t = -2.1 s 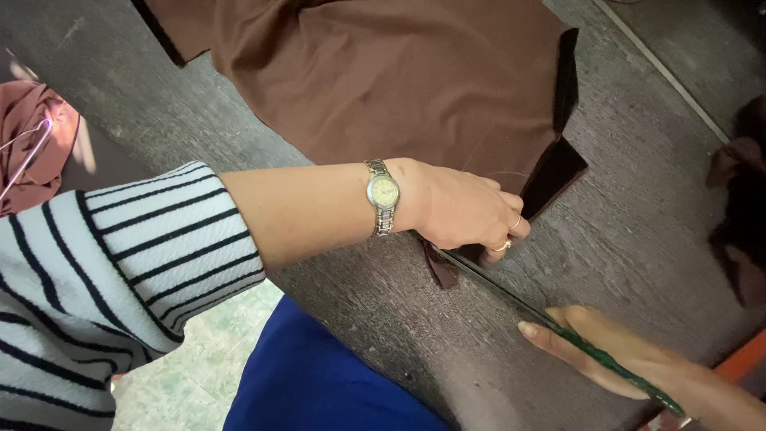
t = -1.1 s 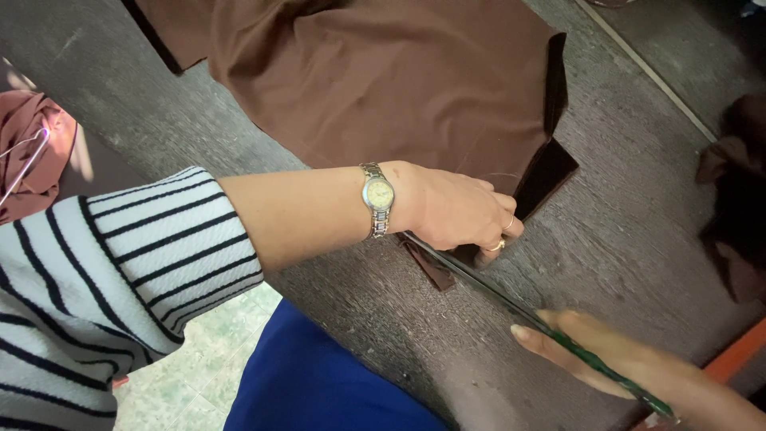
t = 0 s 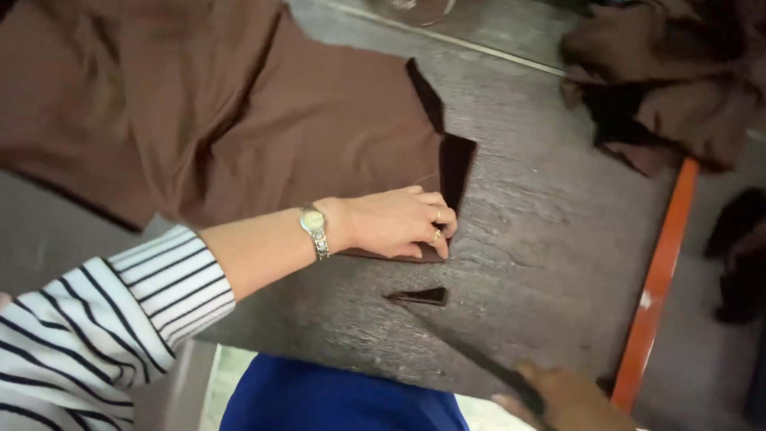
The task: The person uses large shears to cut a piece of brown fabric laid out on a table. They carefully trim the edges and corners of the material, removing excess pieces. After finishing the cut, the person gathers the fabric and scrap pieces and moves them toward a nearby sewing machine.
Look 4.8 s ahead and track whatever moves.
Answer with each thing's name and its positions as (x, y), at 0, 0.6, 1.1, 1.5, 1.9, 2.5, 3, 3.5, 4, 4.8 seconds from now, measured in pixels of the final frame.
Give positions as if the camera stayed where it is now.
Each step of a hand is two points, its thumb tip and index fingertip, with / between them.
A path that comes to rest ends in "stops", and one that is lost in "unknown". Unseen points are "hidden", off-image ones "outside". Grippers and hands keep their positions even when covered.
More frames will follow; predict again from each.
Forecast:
large green-handled shears: (503, 375) (504, 385) (454, 389) (450, 393) (438, 395) (427, 379) (427, 380) (425, 383) (429, 376) (436, 379)
right hand: (497, 399)/(496, 370) (490, 402)/(477, 407) (440, 392)/(426, 388) (445, 415)/outside (444, 419)/(411, 427) (423, 387)/(398, 408) (412, 379)/(415, 381) (408, 383)/(407, 407) (415, 384)/(400, 396) (425, 382)/(410, 410)

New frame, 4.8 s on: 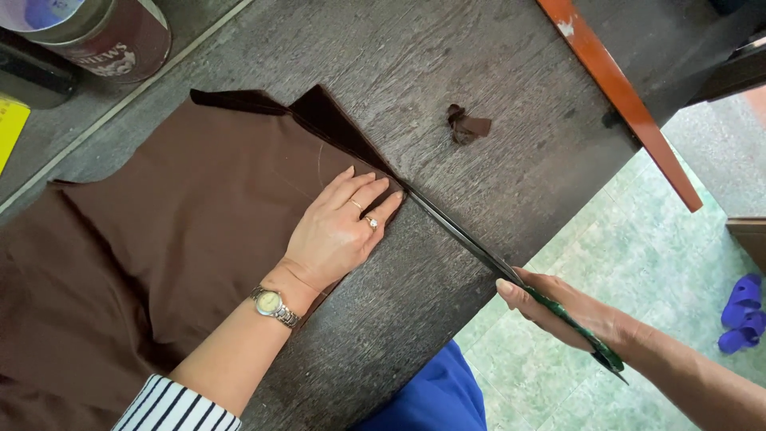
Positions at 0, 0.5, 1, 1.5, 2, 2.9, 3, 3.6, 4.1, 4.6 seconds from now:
large green-handled shears: (506, 272) (509, 272) (515, 270) (499, 254) (502, 256) (493, 252) (493, 251) (490, 249) (485, 246) (485, 244)
left hand: (385, 215)/(401, 195) (385, 217)/(398, 198) (383, 220)/(396, 199) (382, 219)/(394, 200) (381, 221)/(390, 202) (378, 221)/(387, 200) (379, 221)/(388, 199) (382, 219)/(385, 195) (380, 217)/(380, 198) (347, 188)/(354, 162)
right hand: (501, 285)/(517, 313) (502, 282)/(514, 311) (512, 281)/(512, 300) (498, 262)/(497, 276) (490, 268)/(517, 285) (482, 262)/(506, 283) (481, 265)/(507, 283) (473, 258)/(503, 283) (469, 259)/(502, 268) (472, 257)/(502, 265)

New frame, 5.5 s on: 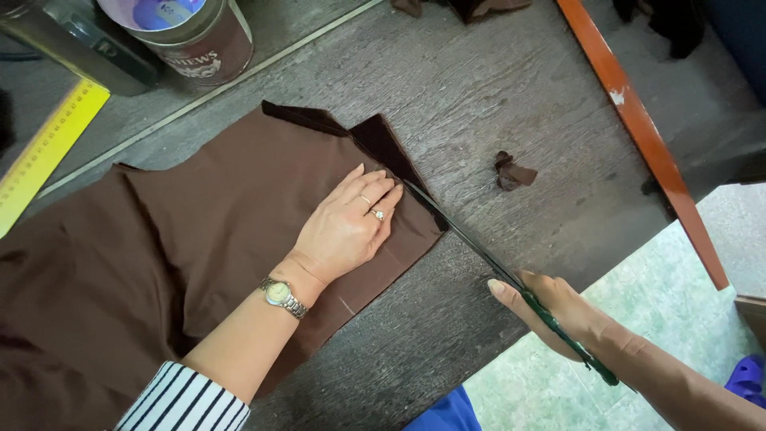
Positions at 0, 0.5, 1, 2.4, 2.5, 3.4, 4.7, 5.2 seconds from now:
large green-handled shears: (509, 279) (511, 278) (494, 266) stops
left hand: (392, 210)/(400, 190) (390, 211)/(398, 191) (391, 212)/(395, 193) (367, 178)/(357, 161) (366, 177)/(357, 163) (367, 171)/(370, 161) (360, 152)/(361, 168) (371, 203)/(374, 172)
right hand: (498, 290)/(514, 296) (492, 285)/(515, 313) (478, 271)/(496, 294) (476, 279)/(507, 306) (476, 280)/(512, 304) (474, 278)/(506, 306) (476, 278)/(505, 306) (477, 280)/(474, 287)

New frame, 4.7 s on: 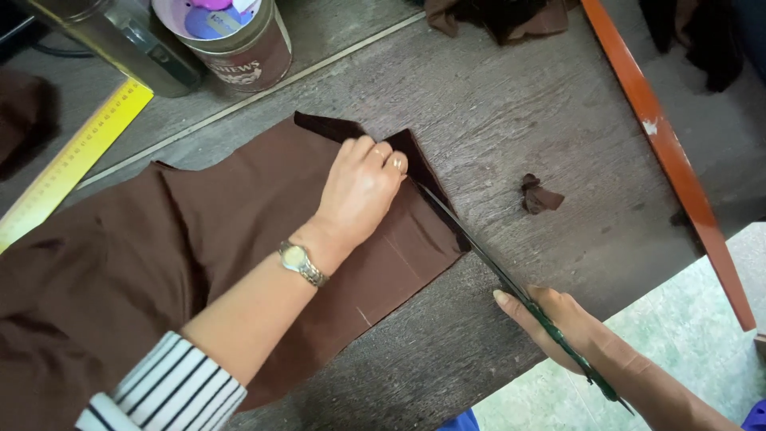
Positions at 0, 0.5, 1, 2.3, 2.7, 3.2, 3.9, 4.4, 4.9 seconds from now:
large green-handled shears: (515, 287) (512, 288) (497, 275) (484, 260) (484, 259) (483, 257) (472, 249) (464, 239) (473, 239)
left hand: (390, 161)/(390, 177) (399, 212)/(404, 182) stops
right hand: (496, 294)/(524, 325) (497, 295)/(492, 302) (481, 279)/(484, 310) (470, 264)/(473, 286) (469, 265)/(499, 303) (466, 262)/(489, 304) (451, 254)/(483, 291) (442, 246)/(475, 266) (459, 251)/(483, 282)

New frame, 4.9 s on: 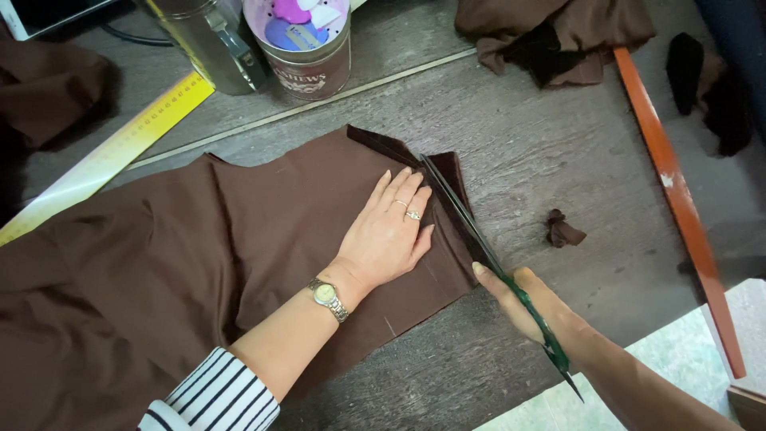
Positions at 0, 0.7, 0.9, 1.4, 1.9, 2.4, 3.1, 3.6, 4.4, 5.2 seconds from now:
large green-handled shears: (494, 263) (571, 254) (572, 258) (566, 258) (550, 255) (560, 245) stops
small brown fabric scrap: (563, 230) (580, 236) stops
long dark brown fabric strip: (455, 188) (587, 176) stops
left hand: (432, 229)/(428, 188) (436, 229)/(440, 192) (441, 236)/(447, 207) (476, 309)/(496, 252) (480, 294)/(499, 255) (476, 267)/(486, 256) (485, 273)/(504, 268) (484, 272)/(489, 274) (476, 272)/(497, 264) (466, 273)/(471, 273)
right hand: (481, 273)/(499, 305) (549, 271)/(554, 292) (547, 280)/(560, 301) (540, 287)/(566, 304) (533, 294)/(566, 268) (561, 283)/(591, 247) (499, 282)/(504, 286) (501, 285)/(504, 281) (484, 281)/(484, 274) (481, 279)/(489, 261)

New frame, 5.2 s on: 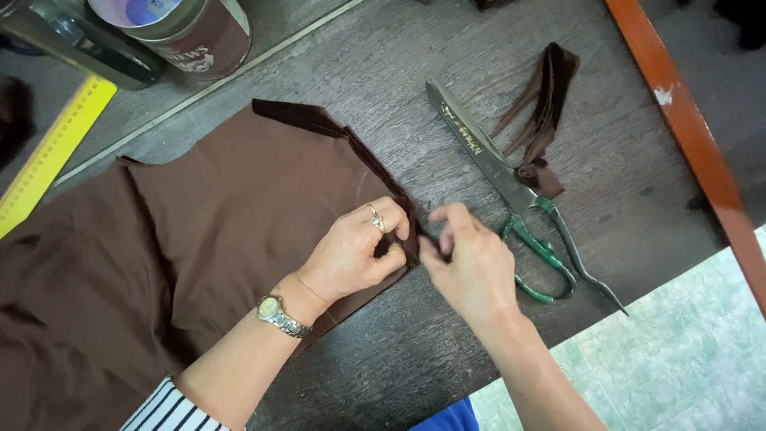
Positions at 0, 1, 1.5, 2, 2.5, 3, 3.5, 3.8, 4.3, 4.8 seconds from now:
left hand: (399, 241)/(400, 240) (413, 240)/(413, 225) (415, 245)/(418, 238) (415, 252)/(423, 235) (415, 251)/(422, 239) (413, 251)/(423, 238) (415, 255)/(427, 239) (415, 255)/(428, 239) (413, 245)/(413, 241) (418, 247)/(420, 241)
right hand: (425, 245)/(433, 224) (448, 235)/(444, 228) (454, 237)/(451, 228) (451, 252)/(449, 236) (447, 245)/(455, 234) (449, 245)/(455, 234) (457, 241)/(456, 231) (446, 236)/(455, 231) (446, 238)/(455, 232) (544, 249)/(542, 195)

